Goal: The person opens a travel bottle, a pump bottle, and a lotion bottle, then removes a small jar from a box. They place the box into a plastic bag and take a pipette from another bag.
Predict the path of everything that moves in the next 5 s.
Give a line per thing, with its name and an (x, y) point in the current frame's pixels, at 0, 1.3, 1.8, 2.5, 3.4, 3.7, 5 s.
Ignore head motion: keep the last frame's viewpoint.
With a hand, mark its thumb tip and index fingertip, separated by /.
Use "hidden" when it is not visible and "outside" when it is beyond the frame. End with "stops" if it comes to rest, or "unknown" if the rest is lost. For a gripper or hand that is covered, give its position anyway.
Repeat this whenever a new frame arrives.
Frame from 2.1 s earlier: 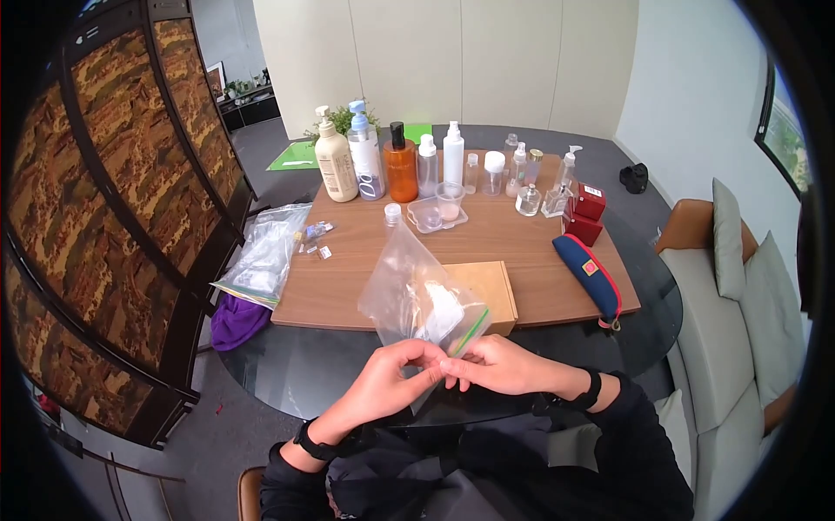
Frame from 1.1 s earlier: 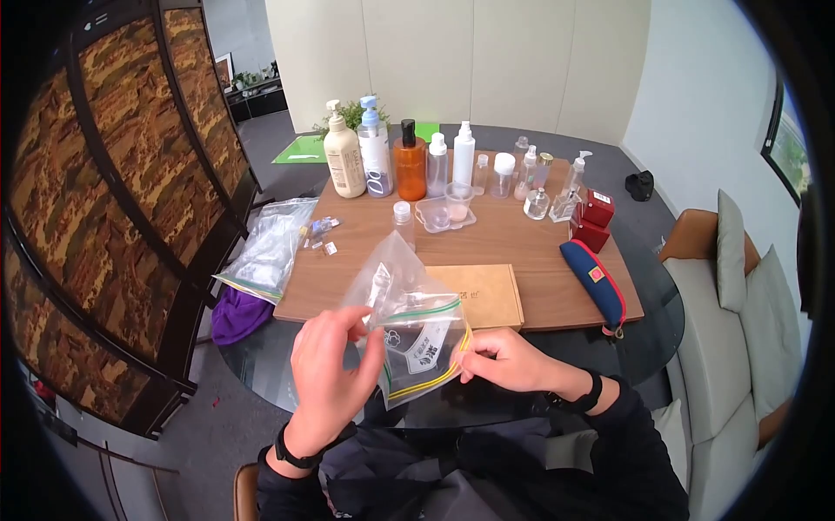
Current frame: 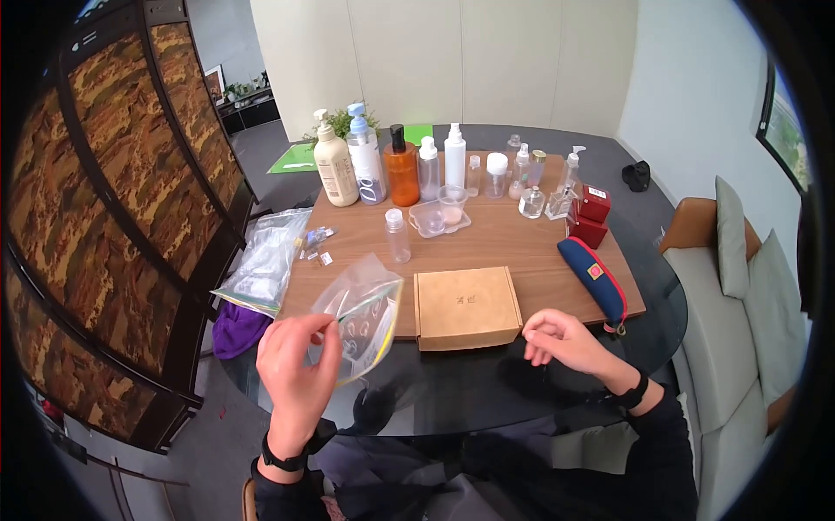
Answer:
clear zip bag with green and yellow seal: (355, 317) (353, 312) (351, 296) (357, 291) (379, 250) (379, 257) (377, 290)
brown cardboard box: (467, 306) (475, 358) (461, 362) (464, 338) (469, 317) (466, 322) (445, 322)
left hand: (326, 327)/(325, 323) (388, 344)/(401, 320) (397, 349)/(409, 324) (396, 350)/(417, 331) (402, 325)/(335, 289) (401, 312)/(346, 286) (433, 333)/(413, 307)
right hand: (529, 335)/(523, 330) (536, 371)/(516, 364) (518, 372)/(498, 376) (501, 380)/(486, 368) (490, 381)/(484, 343) (482, 385)/(478, 344) (463, 390)/(466, 335)

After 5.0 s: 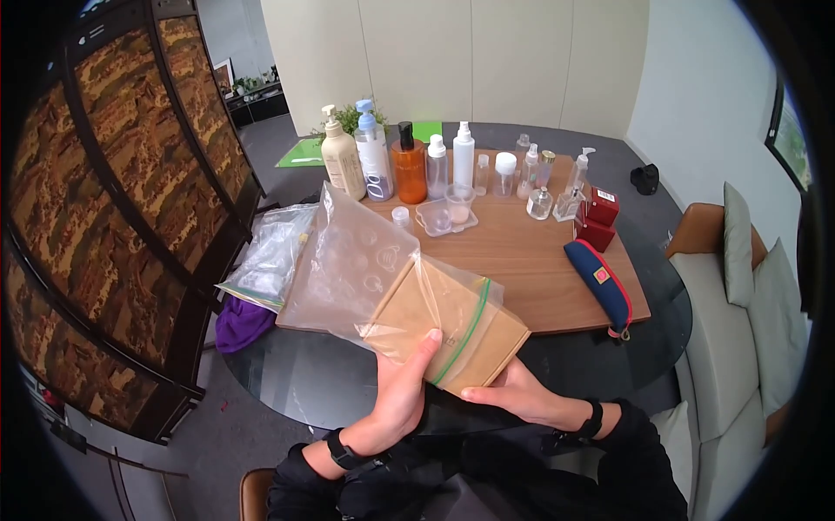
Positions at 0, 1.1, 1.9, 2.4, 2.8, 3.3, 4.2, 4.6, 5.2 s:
clear zip bag with green and yellow seal: (381, 289) (408, 278) (466, 336) (464, 344) (467, 348) (465, 345) (461, 326) (464, 329) (471, 327)
brown cardboard box: (447, 326) (437, 320) (466, 335) (465, 344) (465, 348) (464, 342) (461, 322) (463, 323) (471, 318)
left hand: (435, 335)/(416, 307) (425, 329)/(413, 299) (464, 379)/(442, 325) (454, 396)/(441, 338) (451, 390)/(430, 331) (442, 384)/(424, 331) (439, 381)/(424, 338) (422, 385)/(415, 332) (439, 393)/(441, 340)
right hand: (464, 393)/(469, 337) (503, 357)/(505, 287) (489, 375)/(487, 324) (495, 389)/(485, 349) (492, 383)/(483, 336) (490, 381)/(479, 342) (498, 323)/(479, 330) (488, 353)/(481, 335) (505, 368)/(494, 345)

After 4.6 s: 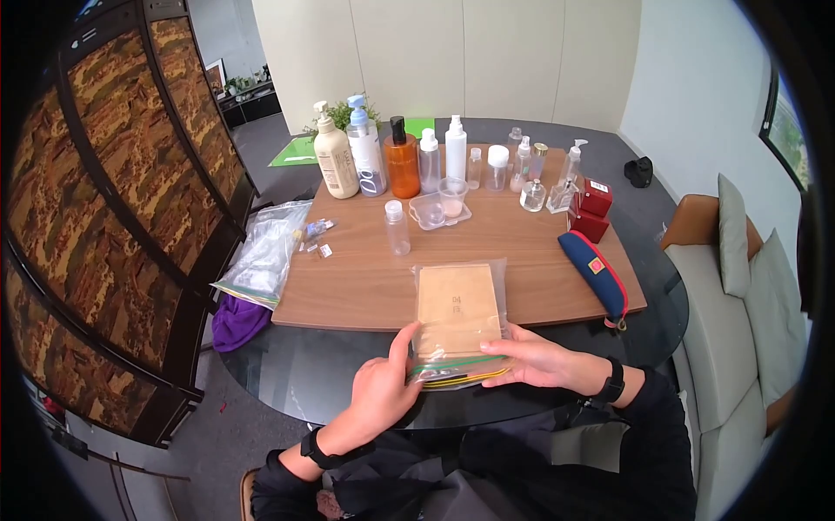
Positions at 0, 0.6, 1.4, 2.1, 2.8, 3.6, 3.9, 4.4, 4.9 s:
left hand: (419, 378)/(410, 325) (436, 386)/(436, 332) (423, 354)/(442, 328) (402, 353)/(407, 350) (406, 359)/(421, 351) (424, 362)/(435, 354) (439, 366)/(447, 353) (452, 367)/(460, 357) (438, 359)/(448, 351)
right hand: (484, 344)/(477, 327) (502, 359)/(490, 336) (536, 337)/(529, 301) (553, 310)/(550, 306) (526, 354)/(518, 323) (521, 348)/(520, 339) (517, 350)/(510, 342) (503, 357)/(494, 351) (509, 351)/(506, 343)

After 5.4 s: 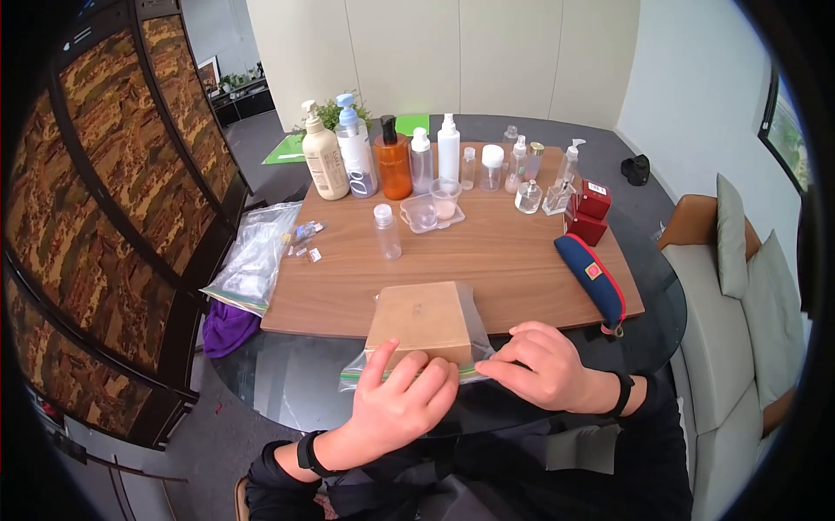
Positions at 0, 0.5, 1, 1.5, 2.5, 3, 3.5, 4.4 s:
clear zip bag with green and yellow seal: (420, 331) (419, 329) (422, 335) (443, 340) (459, 348) (461, 347) (462, 353) (460, 366)
brown cardboard box: (419, 323) (416, 320) (419, 329) (441, 333) (457, 343) (460, 344) (460, 350) (460, 363)
left hand: (438, 381)/(449, 371) (446, 382)/(455, 373) (452, 388)/(463, 380) (435, 391)/(448, 383) (437, 399)/(449, 391) (465, 391)/(467, 389) (459, 401)/(460, 398) (456, 399)/(460, 394)
right hand: (499, 374)/(490, 365) (497, 377)/(493, 370) (489, 384)/(486, 376) (505, 384)/(501, 378) (512, 382)/(505, 381) (500, 384)/(491, 378) (511, 382)/(502, 378) (513, 386)/(503, 382)

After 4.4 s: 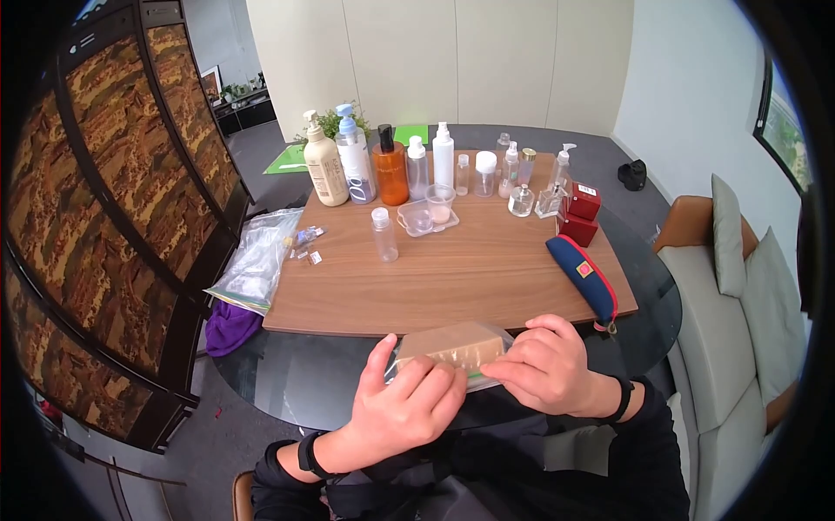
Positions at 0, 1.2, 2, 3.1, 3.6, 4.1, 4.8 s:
clear zip bag with green and yellow seal: (450, 352) (452, 357) (449, 380) (459, 377) (393, 367) (337, 336) (343, 325)
brown cardboard box: (450, 349) (449, 356) (448, 377) (460, 366) (390, 358) (333, 326) (339, 314)
left hand: (446, 383)/(450, 378) (418, 381)/(388, 389) (405, 433)/(379, 375) (416, 410)/(446, 406) (285, 371)/(304, 364) (276, 312)/(278, 295) (275, 299)/(270, 283)
right hand: (502, 373)/(492, 367) (525, 364)/(529, 354) (529, 385)/(534, 380) (508, 380)/(493, 352) (445, 367)/(441, 341) (376, 339)/(379, 322) (380, 330)/(385, 319)

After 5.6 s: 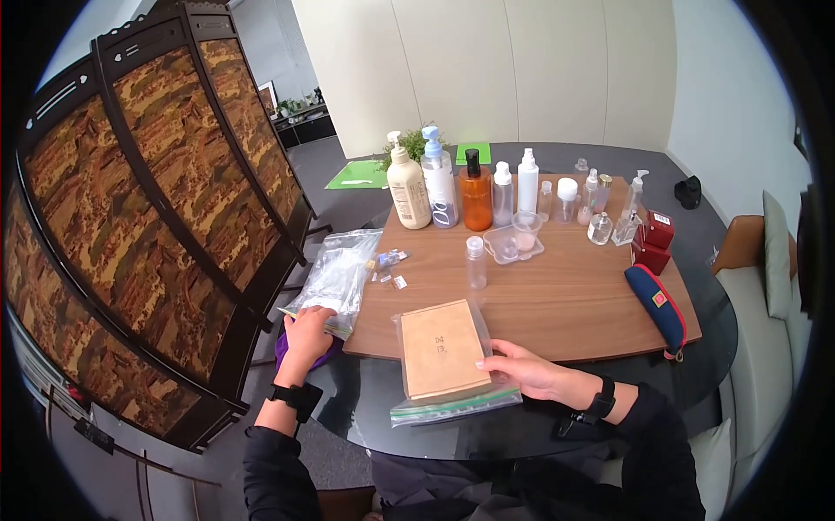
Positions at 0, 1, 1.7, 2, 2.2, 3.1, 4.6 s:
clear zip bag with green and yellow seal: (445, 358) (404, 317) (422, 313) (422, 313) (422, 313) (422, 313) (390, 321)
brown cardboard box: (442, 348) (399, 309) (417, 307) (417, 307) (417, 307) (417, 307) (390, 318)
clear zip bag with yellow seal and white label: (335, 279) (333, 300) (441, 336) (497, 375) (510, 375) (552, 380) hidden
left hand: (325, 334)/(331, 317) (323, 309)/(314, 312) (425, 360)/(413, 359) (463, 337)/(467, 339) (470, 335)/(477, 341) (484, 394)/(482, 355) (395, 351)/(356, 304)
right hand: (478, 363)/(474, 351) (410, 323)/(415, 314) (513, 333)/(501, 310) (562, 334)/(552, 317) (570, 346)/(552, 341) (621, 335)/(605, 325) unknown

